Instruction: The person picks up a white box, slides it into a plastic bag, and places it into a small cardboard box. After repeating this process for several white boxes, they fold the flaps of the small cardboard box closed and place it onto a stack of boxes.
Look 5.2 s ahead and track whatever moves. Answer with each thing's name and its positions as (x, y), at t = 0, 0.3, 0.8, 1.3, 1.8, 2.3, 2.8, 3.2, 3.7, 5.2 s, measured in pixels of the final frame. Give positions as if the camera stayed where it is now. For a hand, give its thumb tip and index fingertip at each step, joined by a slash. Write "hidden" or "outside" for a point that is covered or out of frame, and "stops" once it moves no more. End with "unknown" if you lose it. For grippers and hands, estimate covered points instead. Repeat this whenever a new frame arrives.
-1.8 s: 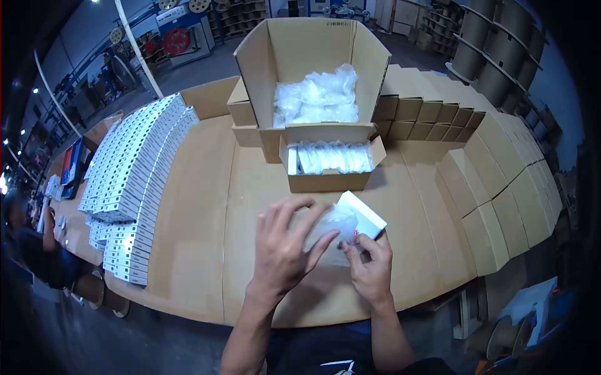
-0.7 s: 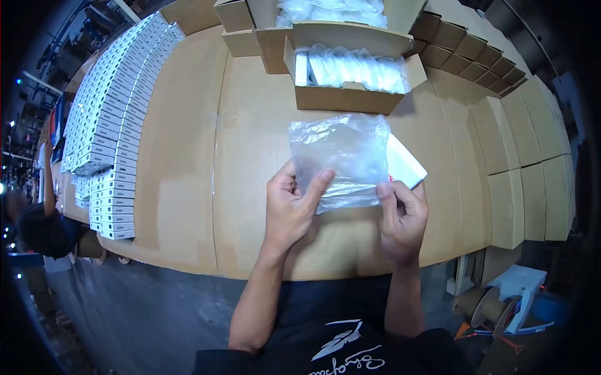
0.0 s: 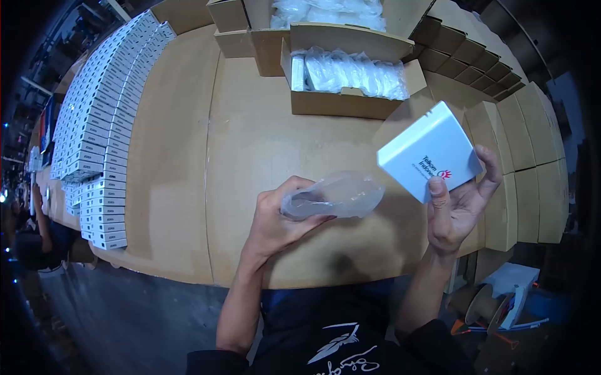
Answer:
white box with red logo: (429, 153) (377, 159) (315, 167) (325, 158) (313, 168) (328, 185) (337, 184) (330, 190) (335, 199) (306, 50)
clear plastic bag: (333, 197) (327, 202) (321, 205) (320, 194) (318, 184) (328, 182) (337, 182) (333, 188) (333, 196) (301, 46)
left hand: (332, 218)/(318, 195) (330, 217)/(318, 194) (328, 212)/(311, 180) (323, 208)/(306, 169) (281, 176)/(295, 164) (282, 173)/(292, 144) (318, 187)/(309, 147) (300, 176)/(312, 175) (303, 186)/(299, 153) (307, 101)/(283, 52)
right hand: (432, 179)/(471, 145) (385, 192)/(421, 150) (370, 188)/(329, 175) (381, 162)/(328, 154) (347, 176)/(339, 117) (368, 185)/(371, 176) (344, 195)/(350, 165) (394, 179)/(388, 176) (345, 210)/(346, 187) (308, 70)/(309, 44)

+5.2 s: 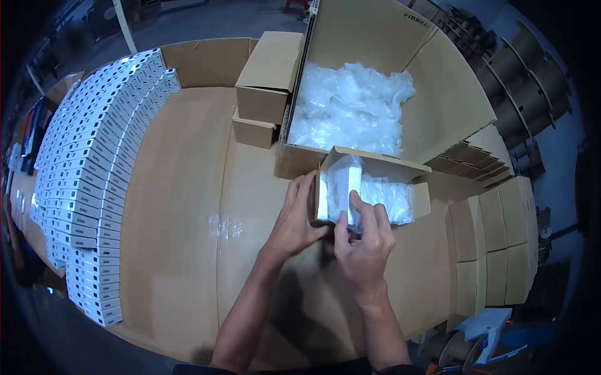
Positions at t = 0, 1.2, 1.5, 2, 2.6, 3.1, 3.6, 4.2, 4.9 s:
white box with red logo: (346, 190) (348, 207) (348, 207) (344, 306) (329, 295) hidden hidden hidden hidden
clear plastic bag: (344, 187) (351, 208) (351, 208) (346, 308) (329, 296) hidden hidden hidden hidden
small cardboard box with lid: (368, 197) (371, 205) (364, 205) (368, 292) (363, 292) (365, 293) (363, 292) (373, 298) (369, 300)
left hand: (328, 225)/(312, 170) (329, 215)/(318, 196) (319, 205)/(308, 205) (321, 283)/(322, 264) (317, 281)/(313, 246) (353, 323)/(340, 262) (359, 310)/(339, 256) (366, 306)/(329, 278) (342, 321)/(341, 312)
right hand: (347, 216)/(354, 192) (412, 226)/(418, 217) (417, 204)/(407, 206) (416, 282)/(408, 277) (375, 315)/(408, 270) (368, 314)/(401, 275) (373, 302)/(403, 282) (376, 308)/(391, 310) (364, 324)/(372, 321)

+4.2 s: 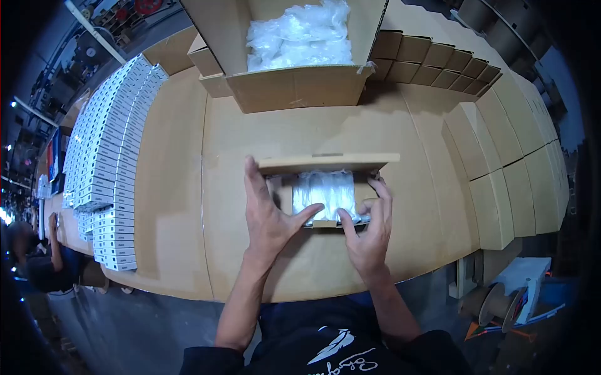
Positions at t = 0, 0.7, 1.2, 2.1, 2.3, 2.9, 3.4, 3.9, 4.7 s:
small cardboard box with lid: (324, 194) (324, 199) (323, 196) (320, 197) (320, 197) (320, 184) (321, 185) (321, 186) (368, 220)
left hand: (323, 208)/(244, 156) (300, 227)/(289, 210) (281, 222)/(286, 211) (303, 230)/(310, 213) (297, 227)/(309, 212) (312, 219)/(313, 216) (315, 217)/(312, 218) (319, 214)/(295, 190) (342, 237)/(327, 192)
right hand: (340, 212)/(359, 215) (333, 236)/(339, 230) (368, 222)/(379, 211) (359, 234)/(357, 223) (349, 225)/(339, 216) (338, 219)/(340, 216) (337, 213)/(341, 219) (334, 218)/(354, 201) (394, 255)/(429, 220)

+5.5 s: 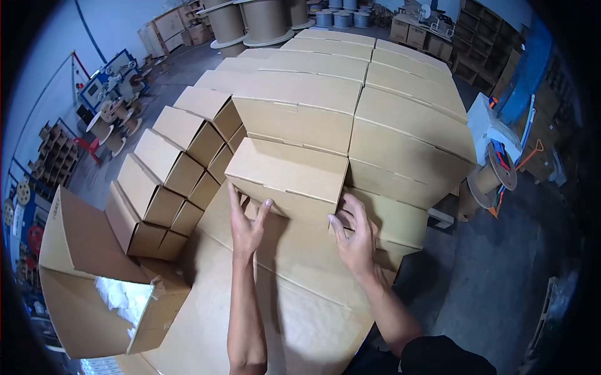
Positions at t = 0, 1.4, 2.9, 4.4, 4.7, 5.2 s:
small cardboard box with lid: (286, 178) (297, 168) stops
small cardboard box with lid: (130, 222) (121, 223) outside (168, 340) stops
left hand: (271, 201)/(231, 177) (149, 223)/(132, 223) outside outside unknown
right hand: (330, 217)/(344, 195) (171, 220)/(145, 205) outside outside/(141, 372) outside unknown

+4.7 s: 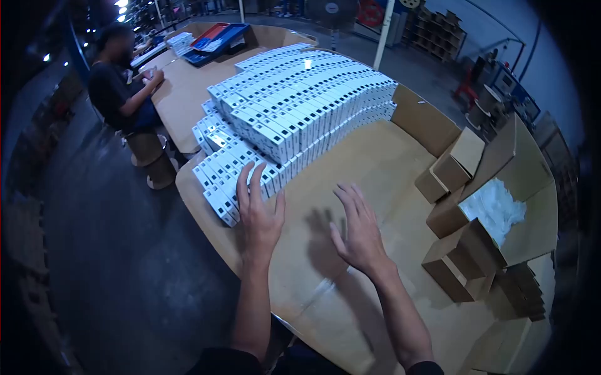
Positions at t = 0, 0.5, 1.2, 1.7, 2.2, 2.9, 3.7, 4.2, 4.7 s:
white box with red logo: (276, 145) (270, 136) (312, 193) (508, 232) (523, 224) (543, 224) (493, 334) (477, 339) (473, 340)
clear plastic bag: hidden hidden hidden hidden (491, 222) (531, 215) (472, 314) (457, 315) (459, 330)
white box with red logo: (269, 150) (262, 147) (265, 162) stops
left hand: (277, 191)/(263, 165) (260, 166)/(262, 146) (290, 220)/(300, 212) (464, 241)/(472, 235) (489, 228)/(489, 223) (537, 192)/(533, 194) (472, 307)/(476, 298) (470, 294)/(472, 275) (485, 313)/(475, 311)
right hand: (337, 225)/(339, 191) (305, 157)/(287, 130) (320, 211)/(319, 188) (495, 254)/(491, 244) (510, 230)/(513, 222) (528, 228)/(531, 226) (477, 333)/(483, 316) (451, 343)/(456, 341) (449, 347)/(456, 342)

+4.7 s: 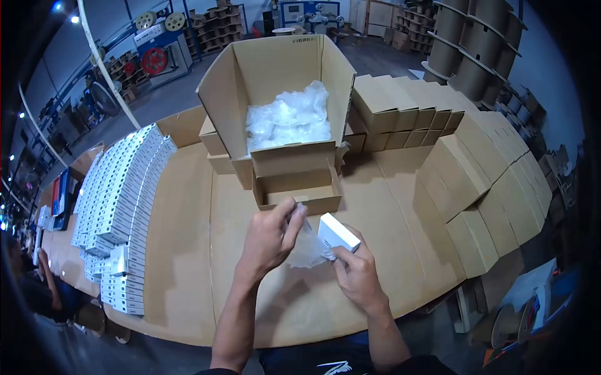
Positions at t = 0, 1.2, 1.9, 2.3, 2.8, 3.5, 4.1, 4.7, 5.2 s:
white box with red logo: (338, 235) (336, 245) (310, 232) (304, 231) (316, 226) (289, 238) (290, 250) (303, 255) (298, 260)
clear plastic bag: (306, 244) (302, 245) (304, 267) (309, 269) (300, 264) (294, 259) (290, 250) (301, 253) (296, 258)
left hand: (303, 209)/(292, 218) (306, 254)/(299, 236) (305, 272)/(296, 253) (307, 274)/(297, 255) (302, 270)/(290, 249) (278, 249)/(287, 243) (262, 244)/(272, 228) (285, 252)/(291, 247) (273, 251)/(286, 252)
right hand: (332, 259)/(331, 250) (328, 257)/(327, 253) (322, 233)/(327, 219) (319, 232)/(314, 233) (329, 227)/(321, 227) (306, 239)/(298, 210) (319, 248)/(320, 241) (311, 261)/(310, 246) (309, 275)/(305, 264)

